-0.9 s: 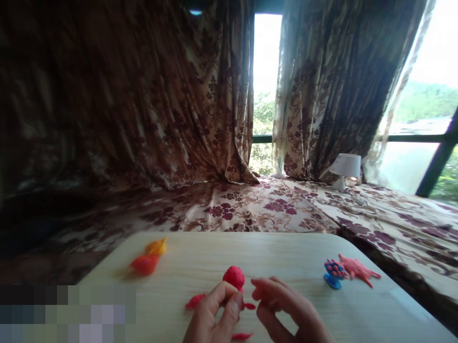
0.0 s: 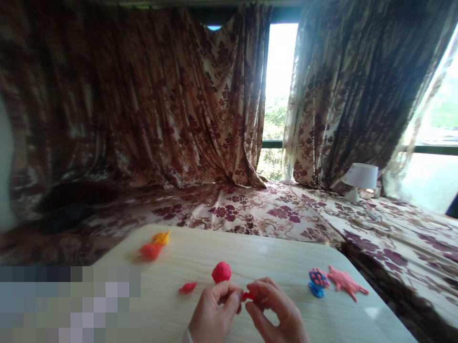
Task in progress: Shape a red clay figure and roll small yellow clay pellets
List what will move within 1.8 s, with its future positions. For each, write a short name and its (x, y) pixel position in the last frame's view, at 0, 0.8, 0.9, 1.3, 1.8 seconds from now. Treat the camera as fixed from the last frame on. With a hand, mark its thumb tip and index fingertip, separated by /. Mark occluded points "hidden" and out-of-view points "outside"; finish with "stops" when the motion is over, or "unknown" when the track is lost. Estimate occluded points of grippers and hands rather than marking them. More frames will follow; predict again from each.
small red clay piece: (248, 295) (219, 285) (217, 287) (221, 288) (221, 292)
left hand: (245, 288)/(245, 306) (214, 268)/(210, 299) (215, 272)/(210, 305) (220, 281)/(216, 302) (220, 283)/(220, 302)
right hand: (248, 299)/(245, 295) (219, 286)/(217, 288) (219, 289)/(217, 292) (224, 291)/(216, 283) (224, 295)/(217, 297)

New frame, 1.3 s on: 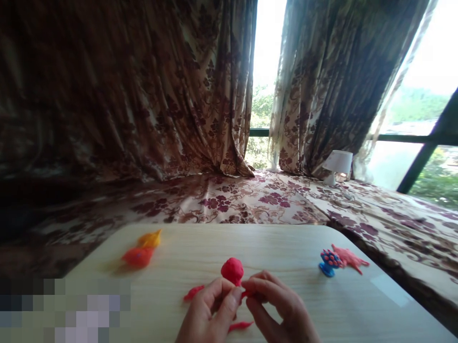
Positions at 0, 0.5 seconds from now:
right hand: (249, 296)/(239, 289) (249, 300)/(242, 305)

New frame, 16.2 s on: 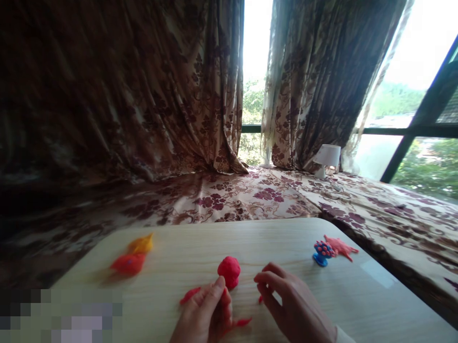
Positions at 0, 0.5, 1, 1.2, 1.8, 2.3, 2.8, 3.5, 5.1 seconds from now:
small red clay piece: (260, 299) (266, 294) (259, 284) (253, 288) (245, 294) (244, 295) (241, 296) (242, 298) (247, 292)
left hand: (229, 278)/(229, 297) (237, 290)/(234, 280) (240, 296)/(236, 286) (239, 290)/(239, 288) (244, 297)/(243, 293) (241, 294)/(244, 305) (240, 289)/(245, 306) (243, 298)/(244, 294) (231, 280)/(237, 289)
right hand: (260, 285)/(253, 291) (269, 291)/(258, 294) (261, 283)/(257, 291) (258, 289)/(252, 293) (251, 294)/(247, 304) (248, 298)/(245, 309) (250, 297)/(247, 308) (249, 300)/(245, 305) (251, 287)/(243, 290)

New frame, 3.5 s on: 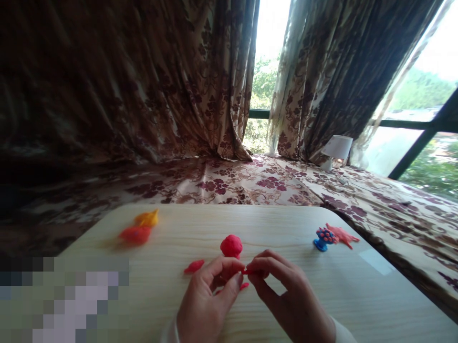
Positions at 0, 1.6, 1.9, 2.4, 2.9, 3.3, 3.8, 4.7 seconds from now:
red clay figure with round head: (231, 247) (231, 247) (231, 247) (232, 246) (232, 243) (245, 258) stops
small red clay piece: (245, 272) (250, 267) (260, 253) (260, 254) (263, 249) (261, 254) stops
left hand: (245, 272)/(247, 269) (235, 255)/(240, 264) (227, 244)/(226, 227) (231, 260)/(230, 222) (237, 252)/(236, 228) (262, 267)/(254, 249) (258, 266)/(258, 258) (257, 272)/(245, 241)
right hand: (252, 274)/(247, 278) (255, 262)/(246, 265) (264, 249)/(258, 246) (262, 251)/(255, 249) (265, 248)/(258, 246) (267, 257)/(261, 254) (267, 259)/(260, 261) (270, 258)/(259, 260)

